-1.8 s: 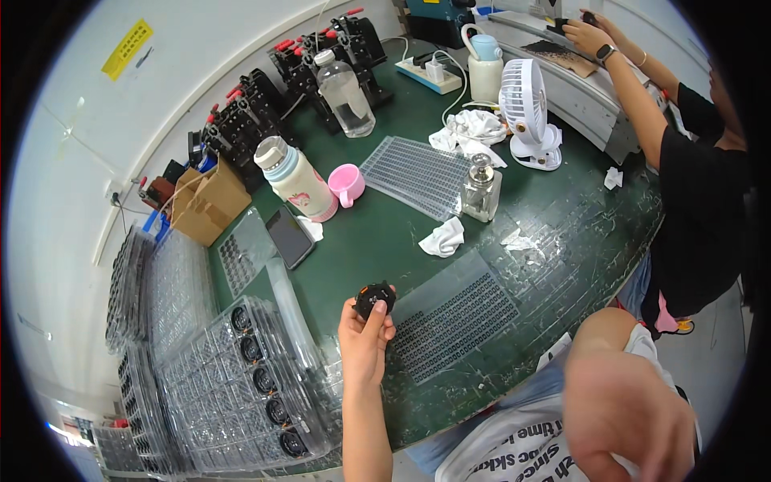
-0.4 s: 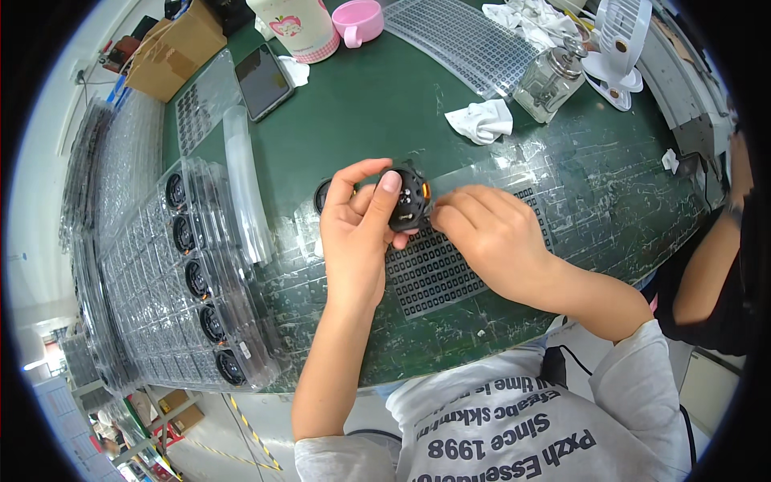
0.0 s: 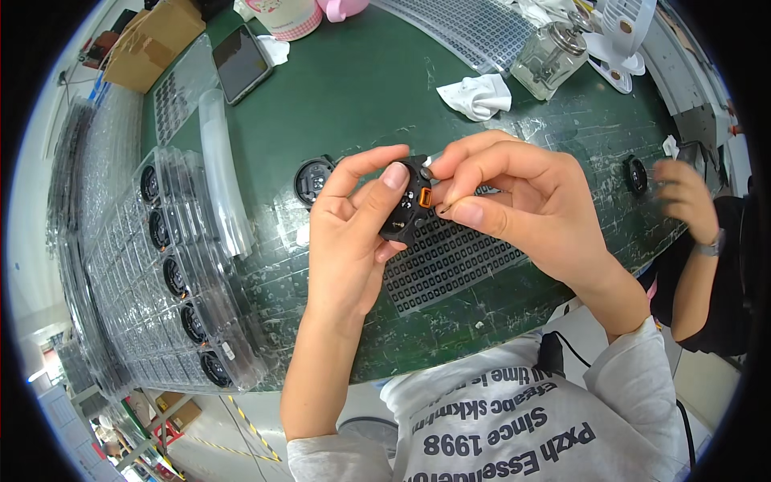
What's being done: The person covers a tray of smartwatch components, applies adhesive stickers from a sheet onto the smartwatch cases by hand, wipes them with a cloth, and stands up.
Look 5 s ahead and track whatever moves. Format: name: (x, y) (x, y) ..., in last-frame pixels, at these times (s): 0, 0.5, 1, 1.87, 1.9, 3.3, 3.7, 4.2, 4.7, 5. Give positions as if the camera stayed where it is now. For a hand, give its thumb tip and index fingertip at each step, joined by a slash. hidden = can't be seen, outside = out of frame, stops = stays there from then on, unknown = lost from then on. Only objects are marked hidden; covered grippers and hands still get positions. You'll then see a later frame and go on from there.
black smartwatch case with orange button: (406, 200) (410, 202) (412, 203) (410, 201) (410, 201) (409, 204) (396, 189) (385, 192) (381, 194) (375, 195)
small white wiping cloth: (476, 96) (476, 96) (476, 96) (476, 96) (476, 96) (476, 96) (466, 96) (610, 50) (590, 56) (588, 57)
left hand: (393, 163)/(399, 150) (396, 164)/(397, 151) (400, 167)/(399, 151) (399, 167)/(392, 151) (398, 167)/(391, 150) (402, 174)/(391, 150) (385, 158)/(383, 144) (377, 163)/(372, 152) stops
right hand: (461, 205)/(454, 189) (460, 210)/(450, 190) (460, 210)/(451, 190) (450, 210)/(454, 192) (450, 211)/(454, 192) (456, 213)/(476, 194) (473, 108)/(477, 89) (624, 52)/(611, 35) (590, 53)/(584, 40) (590, 55)/(582, 40)

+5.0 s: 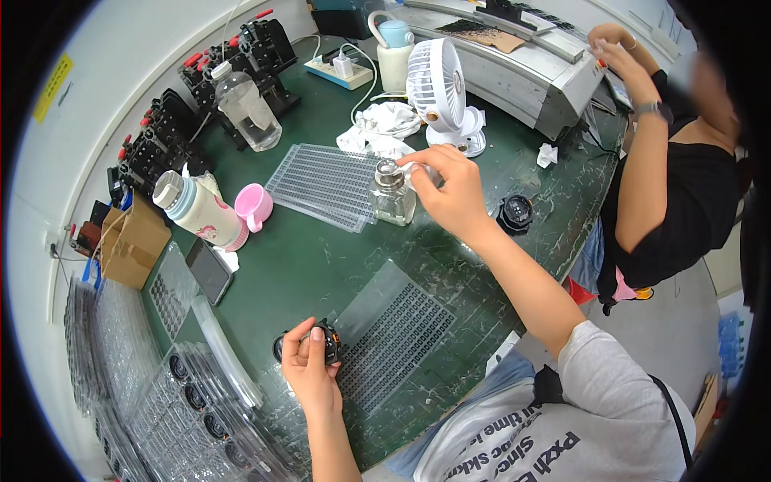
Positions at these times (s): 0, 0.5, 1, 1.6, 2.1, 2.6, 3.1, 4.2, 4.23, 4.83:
black smartwatch case with orange button: (324, 345) (321, 345) (327, 345) (331, 345) (336, 344) (339, 343) (337, 345) (347, 351) stops
small white wiping cloth: (414, 171) (413, 171) (414, 171) (428, 149) (398, 156) (391, 161) (343, 327) (351, 335) (351, 337) (344, 344)
left hand: (315, 328)/(312, 320) (312, 328)/(310, 321) (317, 329)/(316, 323) (320, 329)/(320, 323) (326, 329)/(324, 321) (325, 327)/(326, 319) (324, 330)/(328, 313) (333, 333)/(341, 318) stops
right hand: (414, 169)/(404, 161) (416, 168)/(404, 159) (418, 169)/(405, 163) (421, 150)/(417, 136) (408, 158)/(398, 146) (418, 165)/(399, 157) (372, 315)/(348, 313) (363, 331)/(351, 323) (362, 332)/(350, 324) (357, 342)/(344, 339)

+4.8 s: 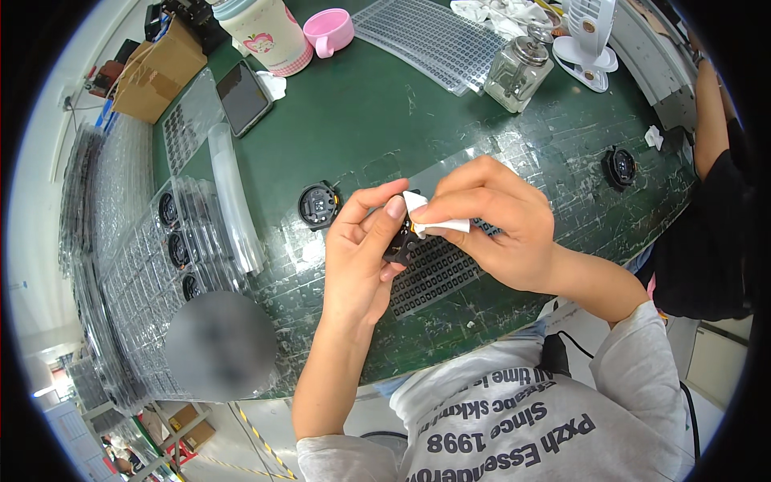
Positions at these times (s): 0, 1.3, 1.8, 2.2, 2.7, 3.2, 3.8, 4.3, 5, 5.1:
black smartwatch case with orange button: (402, 233) (404, 249) (400, 251) (289, 210) (305, 206) (314, 197) (310, 205) stops
black smartwatch case with orange button: (616, 170) (616, 170) (616, 170) (616, 170) (616, 170) (616, 170) (616, 170) (604, 157) (602, 146) (529, 126)
black smartwatch case with orange button: (622, 165) (622, 165) (622, 165) (622, 165) (622, 165) (622, 165) (622, 165) (610, 155) (600, 145) (528, 129)
small white wiping cloth: (428, 217) (412, 227) (429, 209) (421, 161) (422, 160) (425, 153) (396, 146) (382, 154) (403, 137) (406, 137)
left hand: (391, 203)/(402, 184) (401, 220)/(412, 190) (386, 208)/(402, 190) (269, 188)/(266, 180) (287, 180)/(283, 183) (299, 177)/(292, 181) (611, 184)/(613, 134) (615, 170)/(584, 139) (581, 168)/(570, 102) (529, 166)/(520, 81)
right hand: (432, 222)/(426, 210) (448, 240)/(431, 224) (456, 218)/(445, 215) (445, 168)/(432, 151) (438, 163)/(430, 151) (441, 156)/(433, 144) (416, 146)/(415, 142) (399, 156)/(410, 153) (394, 161)/(402, 137) (419, 141)/(421, 114)

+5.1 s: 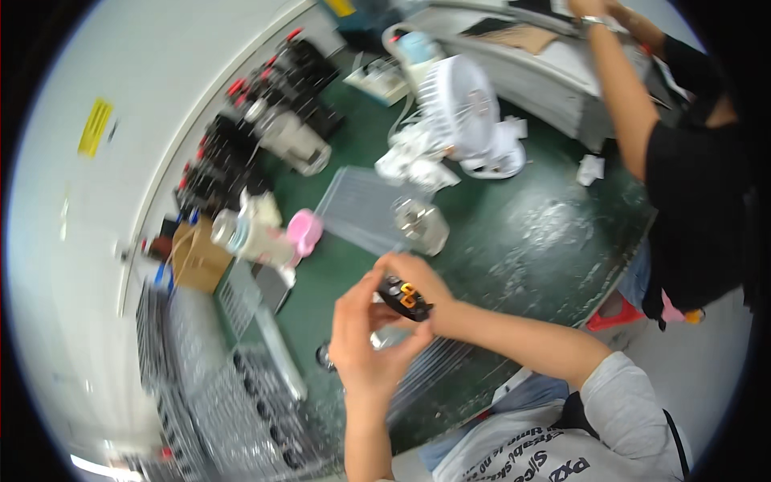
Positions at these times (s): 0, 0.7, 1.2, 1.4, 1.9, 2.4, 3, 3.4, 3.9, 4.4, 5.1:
black smartwatch case with orange button: (410, 293) (356, 333) (338, 327) (344, 326) (354, 324) (377, 342) (398, 353) (398, 353) (399, 353) (397, 348) (385, 345)
black smartwatch case with orange button: (401, 301) (350, 341) (333, 335) (338, 334) (348, 332) (368, 348) (385, 358) (384, 358) (386, 358) (384, 355) (372, 353)
left hand: (429, 311)/(389, 270) (375, 344)/(339, 316) (360, 336)/(322, 313) (368, 337)/(331, 311) (375, 338)/(340, 310) (395, 363)/(364, 319) (397, 376)/(377, 331) (399, 376)/(378, 331) (399, 375)/(381, 331) (396, 373)/(377, 330) (386, 365)/(358, 325)
right hand: (378, 302)/(377, 281) (377, 341)/(358, 331) (401, 355)/(392, 344) (404, 349)/(397, 340) (407, 346)/(400, 341) (388, 336)/(384, 330) (389, 354)/(388, 349) (391, 354)/(389, 349) (393, 351)/(391, 346) (391, 350)/(392, 347) (383, 357)/(390, 343)

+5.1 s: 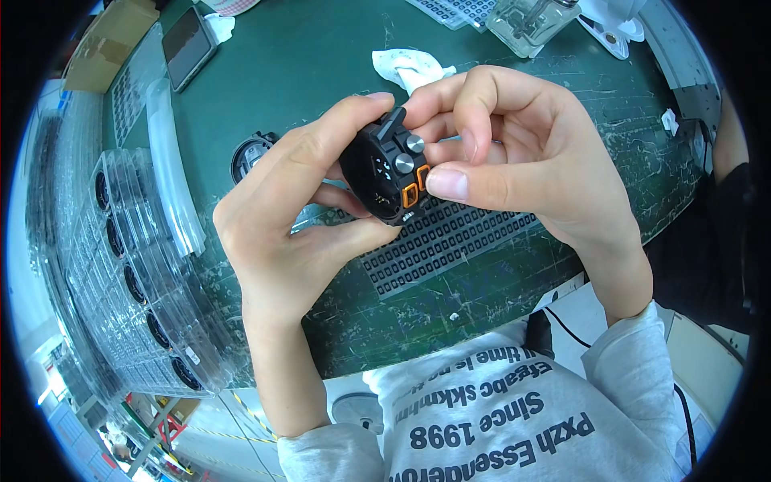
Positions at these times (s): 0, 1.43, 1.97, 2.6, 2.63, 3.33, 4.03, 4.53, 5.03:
black smartwatch case with orange button: (413, 160) (348, 106) (355, 107) (329, 113) (334, 115) (347, 117) (339, 112) (345, 115) (354, 119)
black smartwatch case with orange button: (381, 172) (322, 118) (331, 120) (315, 122) (319, 123) (332, 126) (324, 120) (332, 125) (340, 126)
left hand: (384, 207)/(367, 96) (353, 154)/(300, 68) (379, 155)/(313, 71) (374, 145)/(326, 91) (375, 145)/(331, 93) (384, 133)/(351, 99) (375, 121)/(341, 97) (387, 132)/(334, 94) (402, 149)/(345, 87)
right hand: (438, 186)/(476, 155) (403, 176)/(406, 166) (416, 192)/(419, 181) (429, 131)/(425, 115) (426, 128)/(422, 111) (420, 123)/(417, 111) (417, 128)/(413, 120) (412, 130)/(411, 119) (429, 143)/(434, 132)

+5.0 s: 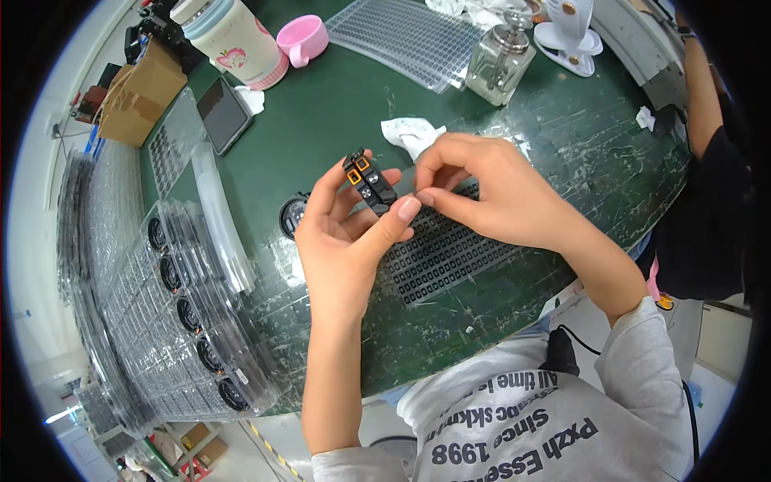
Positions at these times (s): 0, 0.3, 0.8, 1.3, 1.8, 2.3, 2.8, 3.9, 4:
black smartwatch case with orange button: (373, 181) (414, 206) (435, 224) (440, 221) (448, 217) (433, 204) (425, 200) (393, 182) (392, 181)
black smartwatch case with orange button: (364, 187) (399, 212) (414, 226) (419, 224) (425, 221) (411, 214) (404, 212) (377, 189) (376, 189)
left hand: (409, 200)/(363, 156) (428, 244)/(382, 171) (432, 264)/(389, 180) (437, 263)/(394, 179) (438, 257)/(402, 177) (423, 249)/(392, 175) (408, 231)/(378, 159) (411, 215)/(363, 148) (410, 216)/(363, 149)
right hand: (430, 193)/(433, 183) (461, 162)/(453, 158) (458, 210)/(460, 203) (459, 216)/(464, 207) (456, 218)/(459, 204) (448, 212)/(444, 199) (449, 221)/(444, 177) (420, 142)/(411, 131) (421, 140)/(413, 128)

